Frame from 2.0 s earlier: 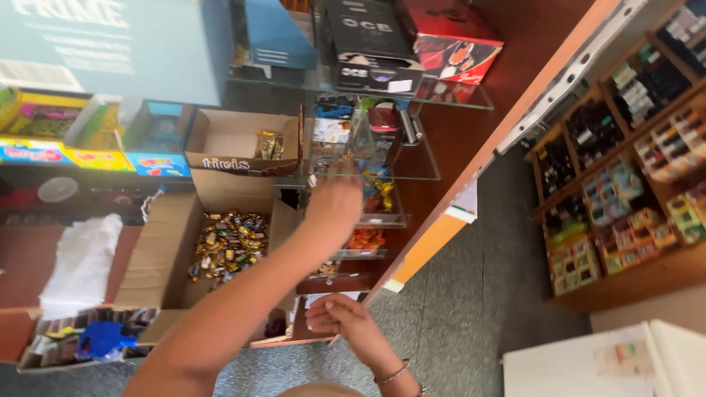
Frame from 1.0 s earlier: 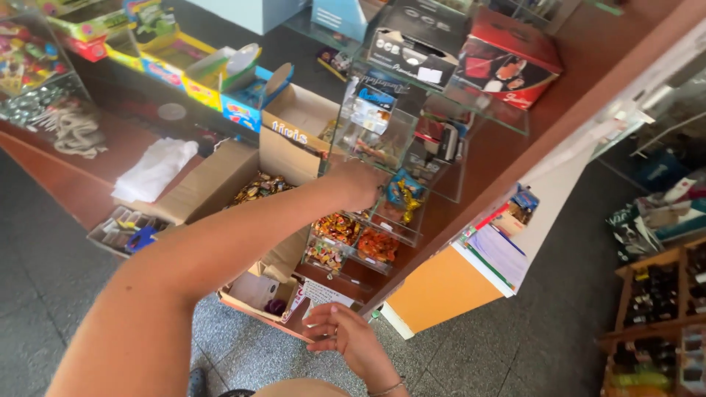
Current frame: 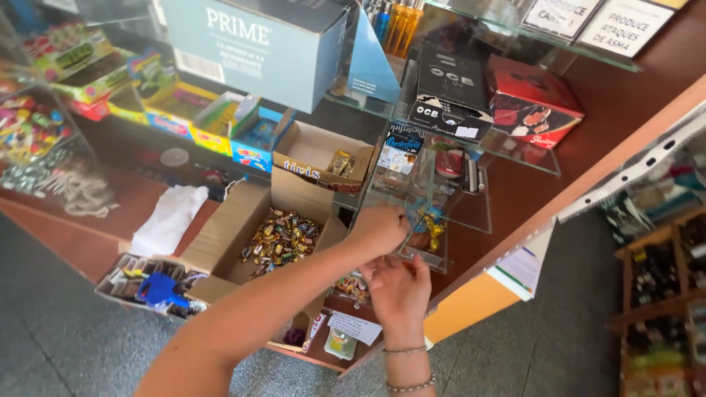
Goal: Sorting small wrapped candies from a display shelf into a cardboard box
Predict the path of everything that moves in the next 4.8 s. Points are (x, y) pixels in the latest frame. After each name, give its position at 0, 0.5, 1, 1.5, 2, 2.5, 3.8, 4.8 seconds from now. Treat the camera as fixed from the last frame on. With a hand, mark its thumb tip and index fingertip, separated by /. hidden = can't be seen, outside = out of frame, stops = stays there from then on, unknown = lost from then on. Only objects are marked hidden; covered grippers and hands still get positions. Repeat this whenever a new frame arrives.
left hand: (409, 221)/(403, 225) (414, 216)/(407, 233) (414, 216)/(409, 230) (412, 212)/(411, 214) (414, 197)/(413, 209) (346, 273)/(348, 277) (232, 317)/(241, 302) (125, 222)/(104, 217)
right hand: (419, 254)/(395, 250) (410, 239)/(385, 229) (403, 241)/(382, 232) (405, 250)/(383, 241) (415, 257)/(392, 251) (360, 292)/(339, 279) (343, 307)/(339, 296) outside/(297, 384)

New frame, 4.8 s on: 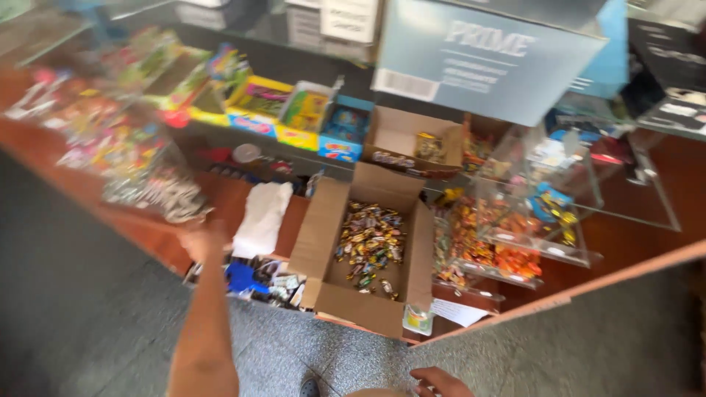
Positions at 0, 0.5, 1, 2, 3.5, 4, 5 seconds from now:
grey-brown cleaning cloth: (179, 201) (185, 199) (245, 209) (551, 259) (524, 269) (520, 272) (512, 270)
left hand: (216, 224)/(197, 220) (164, 212)/(158, 213) unknown
right hand: (417, 389)/(411, 372) (384, 394)/(382, 382) (400, 356)/(390, 346) (515, 242)/(507, 235) (495, 210)/(490, 191) (512, 231)/(496, 224) (495, 212)/(500, 218)

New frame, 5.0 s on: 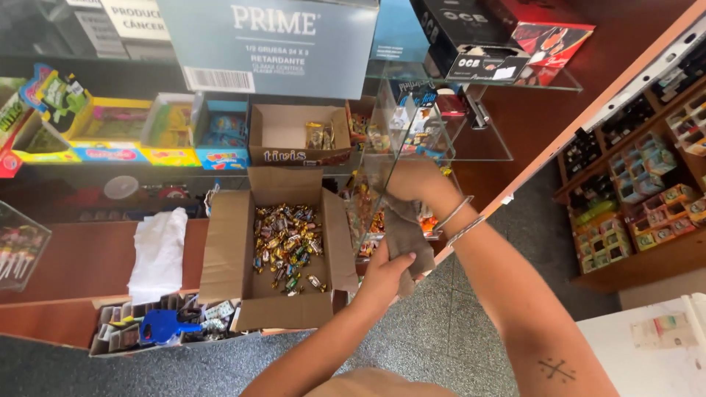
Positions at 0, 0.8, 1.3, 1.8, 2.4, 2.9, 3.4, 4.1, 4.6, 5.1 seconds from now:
grey-brown cleaning cloth: (405, 234) (455, 269) (371, 237) (384, 268) (414, 237) (426, 241) (359, 313) outside (56, 259) (56, 259)
white paper towel: (159, 255) (159, 255) (159, 255) (159, 255) (159, 255) (159, 255) (159, 255) (159, 255) (156, 240) (226, 278)
left hand: (413, 255)/(407, 232) (430, 310)/(439, 301) (392, 300)/(399, 294) (393, 305)/(398, 294) (418, 258)/(421, 252) (434, 271)/(439, 262) (353, 325)/(362, 306) outside (171, 263)/(157, 244) (199, 281)/(210, 266)
right hand: (388, 185)/(395, 189) (467, 231)/(455, 226) (382, 236)/(378, 215) (394, 228)/(383, 210) (402, 186)/(400, 198) (405, 201)/(396, 208) (368, 343)/(348, 325) (347, 343)/(331, 335) (351, 352)/(338, 342) (323, 335)/(304, 303)

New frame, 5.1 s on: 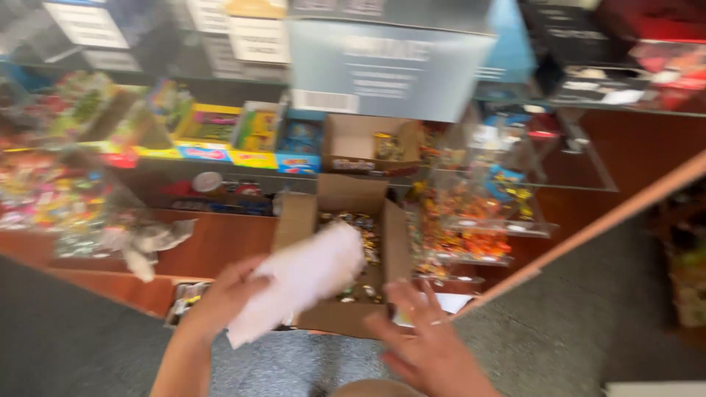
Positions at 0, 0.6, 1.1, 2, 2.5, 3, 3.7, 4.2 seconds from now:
white paper towel: (298, 281) (484, 211) (450, 191) (448, 177) (462, 196) (479, 219) (476, 225) (419, 309)
left hand: (272, 279)/(282, 266) (379, 300)/(392, 300) (369, 333)/(383, 329) (342, 343)/(354, 337) (346, 331)/(358, 325) (322, 343)/(335, 335) (348, 325)/(360, 322) (408, 341)/(403, 309)
right hand: (384, 353)/(370, 318) (478, 223)/(474, 195) (476, 195)/(451, 192) (460, 172)/(450, 170) (482, 202)/(479, 206) (475, 197)/(477, 206) (464, 193)/(469, 180) (439, 306)/(431, 287)

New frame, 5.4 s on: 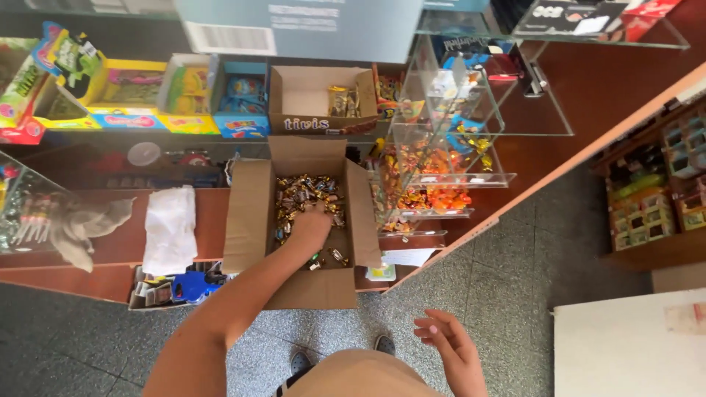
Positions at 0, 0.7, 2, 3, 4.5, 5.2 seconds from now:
handful of gold-wrapped candies: hidden (327, 216) hidden (441, 139) stops
handful of gold and blue wrapped candies: hidden hidden hidden hidden (324, 212) (400, 283)
left hand: (315, 233)/(324, 225) (317, 236)/(333, 220) (438, 138)/(444, 135) (304, 219)/(318, 213) (327, 223)/(330, 210) (408, 293)/(411, 260)
right hand: (433, 327)/(424, 313) (436, 317)/(424, 307) (444, 314)/(432, 307) (426, 325)/(415, 318) (393, 334)/(388, 325) (416, 289)/(407, 274)

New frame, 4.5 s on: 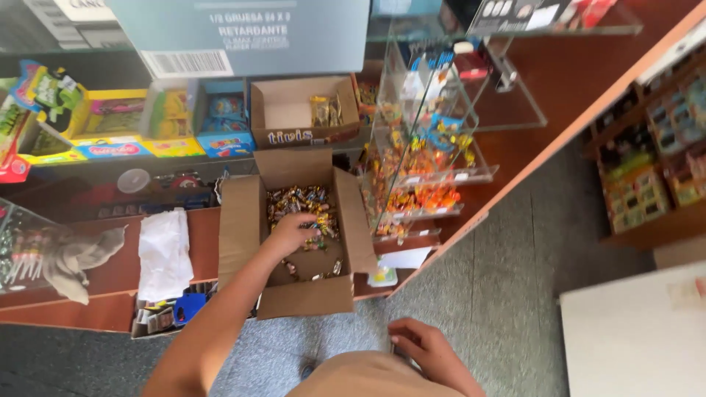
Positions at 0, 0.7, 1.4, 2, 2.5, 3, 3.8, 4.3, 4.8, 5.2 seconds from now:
handful of gold and blue wrapped candies: (317, 224) (388, 288) (392, 278) (390, 271) (372, 283) (361, 294) (376, 301) (383, 237) (389, 179) (393, 135)
left hand: (320, 234)/(322, 221) (403, 297)/(403, 263) (404, 280)/(407, 267) (403, 277)/(406, 261) (385, 286)/(396, 276) (373, 295)/(383, 284) (390, 304)/(392, 297) (409, 205)/(431, 168) (406, 138)/(417, 128) (318, 241)/(324, 241)
right hand: (394, 340)/(389, 330) (409, 292)/(399, 278) (416, 284)/(412, 272) (421, 266)/(420, 258) (400, 147)/(395, 137) (405, 144)/(399, 152) (398, 167)/(390, 158) (428, 263)/(417, 246) (434, 301)/(419, 291) (428, 304)/(414, 297)

